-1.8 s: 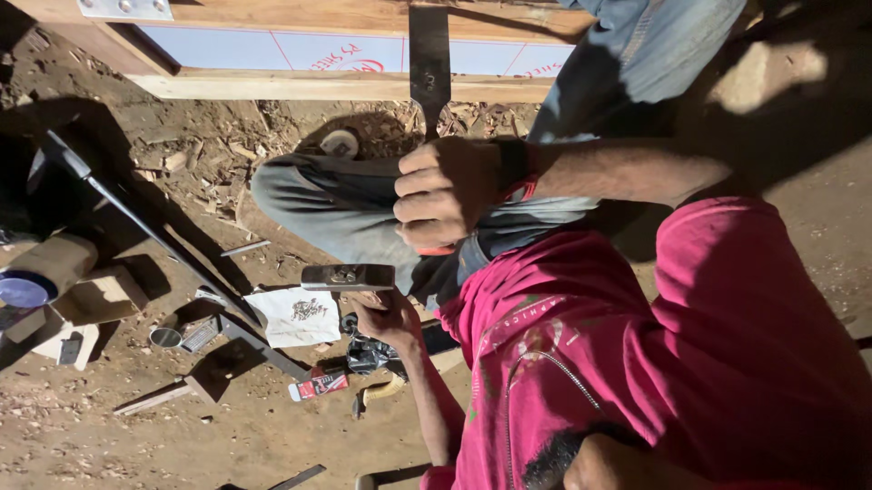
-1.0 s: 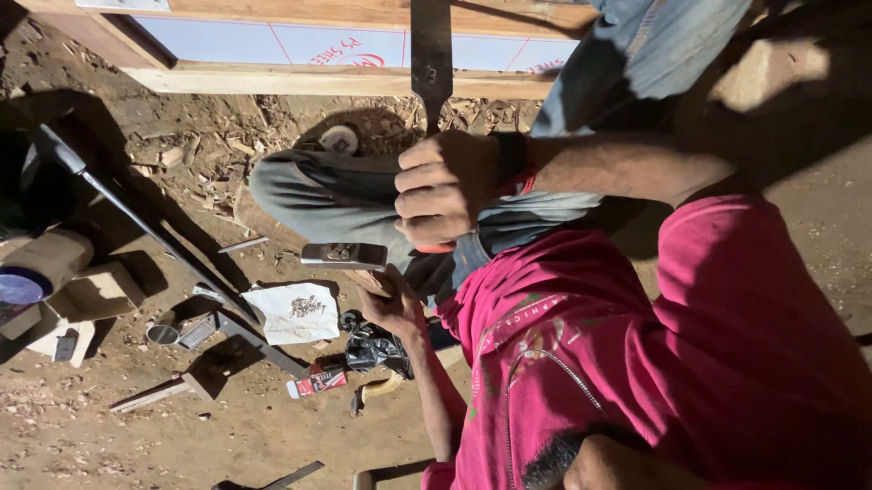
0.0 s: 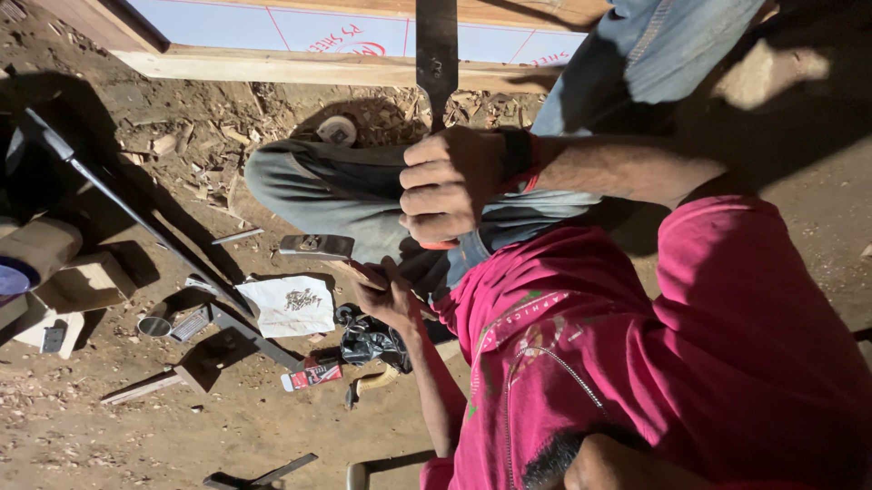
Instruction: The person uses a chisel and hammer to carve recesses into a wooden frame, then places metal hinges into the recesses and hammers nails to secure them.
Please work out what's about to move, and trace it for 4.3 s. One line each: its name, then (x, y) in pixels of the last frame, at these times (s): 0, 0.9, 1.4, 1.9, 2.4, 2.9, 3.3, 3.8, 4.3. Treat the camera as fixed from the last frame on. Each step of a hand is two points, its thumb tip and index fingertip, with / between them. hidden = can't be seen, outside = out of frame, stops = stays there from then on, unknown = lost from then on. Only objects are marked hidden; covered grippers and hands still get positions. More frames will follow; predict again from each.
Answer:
wide chisel with orange handle: (437, 101) (436, 90) (434, 80) (438, 47) (432, 109) (413, 150) (397, 96) (400, 82) (401, 88)
hammer with wooden handle: (354, 271) (371, 278) (389, 362) (390, 258) (354, 268) (360, 246) stops
left hand: (385, 258)/(386, 280) (389, 262)/(366, 264) (368, 281)/(383, 305) (373, 262)/(362, 268) (361, 274)/(359, 268) (395, 255)/(385, 245) (395, 245)/(392, 251) (395, 249)/(392, 257) (396, 252)/(392, 260)
right hand: (401, 225)/(429, 209) (406, 221)/(435, 197) (397, 200)/(421, 193) (402, 193)/(433, 166) (413, 244)/(437, 222) (382, 275)/(365, 256) (380, 251)/(395, 211) (366, 231)/(399, 192) (365, 228)/(390, 200)

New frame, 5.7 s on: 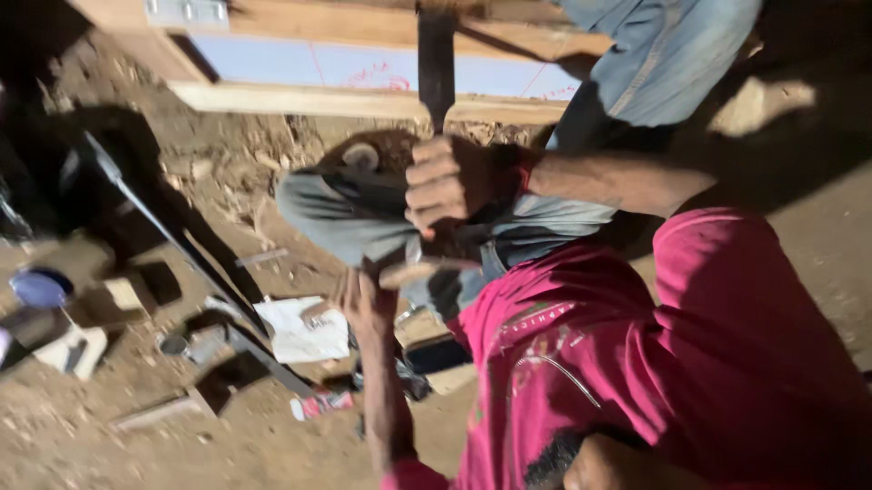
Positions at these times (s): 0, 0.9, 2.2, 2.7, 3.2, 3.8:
wide chisel with orange handle: (437, 116) (433, 109) (476, 140) (464, 116) stops
hammer with wooden handle: (398, 275) (389, 260) (401, 288) (401, 291) (402, 303) (402, 291)
left hand: (384, 266)/(376, 279) (352, 264)/(363, 277) (398, 273)/(383, 280) (389, 270)/(391, 285) stops
right hand: (414, 230)/(420, 211) (401, 212)/(429, 199) (444, 244)/(479, 232) (427, 216)/(464, 208) (425, 210)/(450, 203) (423, 215)/(450, 206)

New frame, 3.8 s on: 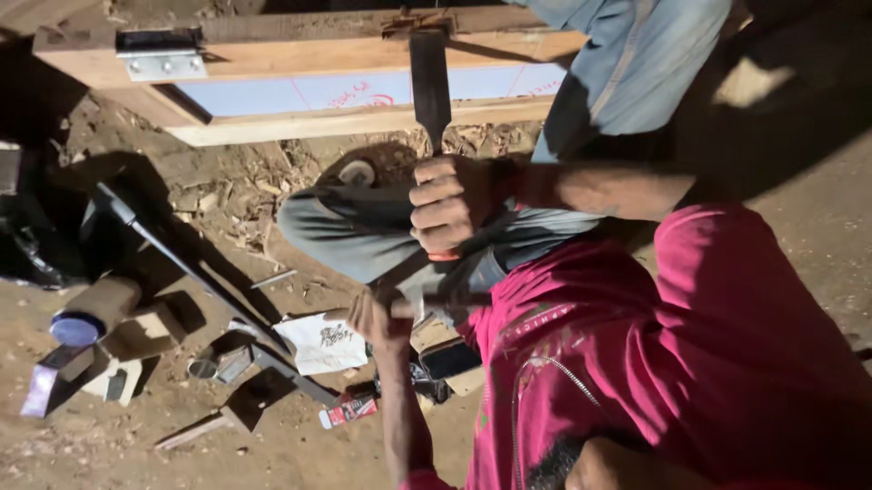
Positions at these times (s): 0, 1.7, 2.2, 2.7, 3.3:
wide chisel with orange handle: (435, 133) hidden hidden (401, 9) (402, 99)
hammer with wooden handle: (406, 308) (411, 288) (414, 257) (413, 215) (430, 224)
left hand: (390, 284)/(390, 289) (409, 289)/(402, 287) (422, 271)/(415, 278) (437, 239)/(404, 219) (451, 234)/(421, 216)

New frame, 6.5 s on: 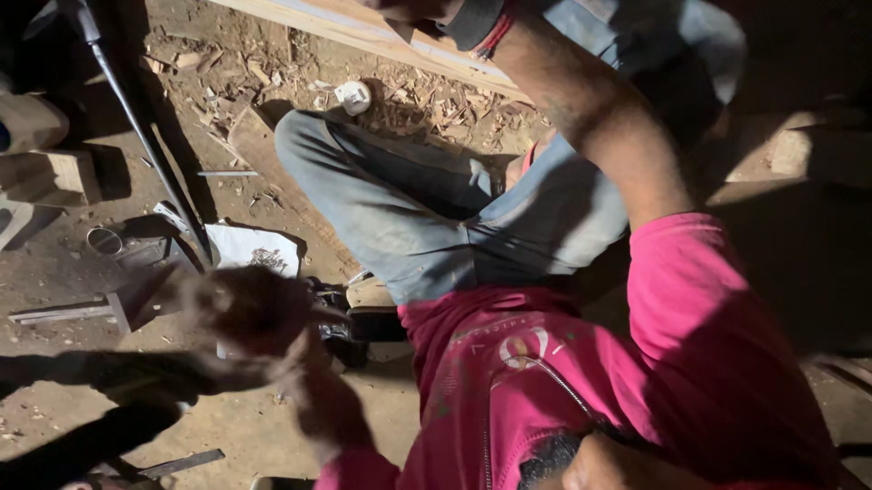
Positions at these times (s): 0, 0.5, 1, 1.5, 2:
wide chisel with orange handle: hidden hidden (516, 27) (414, 179) (431, 156)
hammer with wooden handle: (252, 310) (110, 106) (398, 194) (432, 168) hidden
left hand: (274, 282)/(184, 286) (211, 193)/(145, 152) (419, 200)/(393, 169) (405, 218)/(418, 196) (439, 214)/(419, 175)

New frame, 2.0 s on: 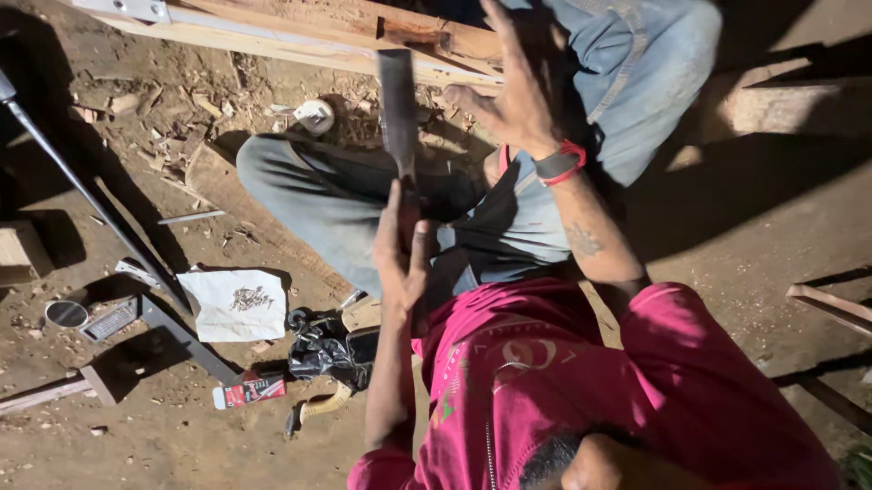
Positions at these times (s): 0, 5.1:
left hand: (423, 221)/(395, 182) (244, 59)/(197, 24)

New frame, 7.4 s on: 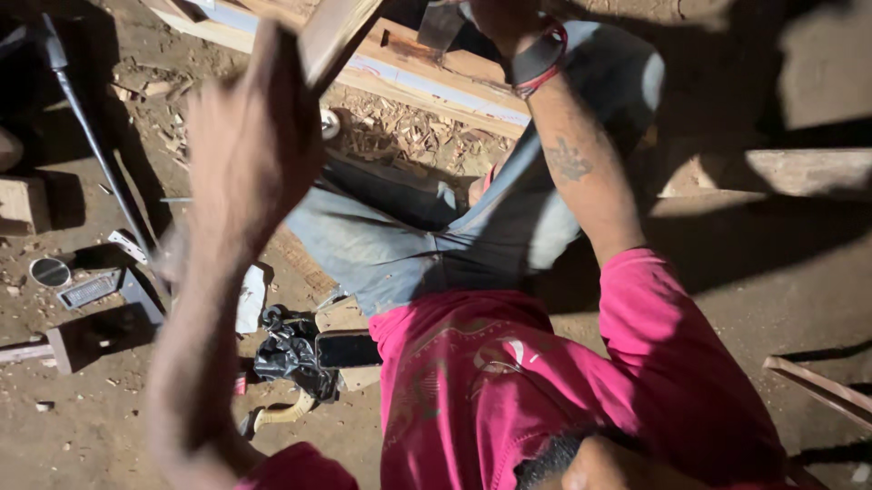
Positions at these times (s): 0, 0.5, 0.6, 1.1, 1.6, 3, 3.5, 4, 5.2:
wide chisel with orange handle: hidden hidden hidden (333, 155) (411, 162) (421, 140) (405, 134) (391, 147) (414, 152)
hammer with wooden handle: (331, 41) (394, 179) stops
left hand: (297, 94)/(286, 71) (410, 190)/(384, 167) (403, 177)/(388, 159) (368, 204)/(342, 174) (410, 220)/(399, 181) (408, 193)/(403, 165) (399, 180)/(396, 157) (385, 205)/(379, 178) (412, 209)/(403, 184)

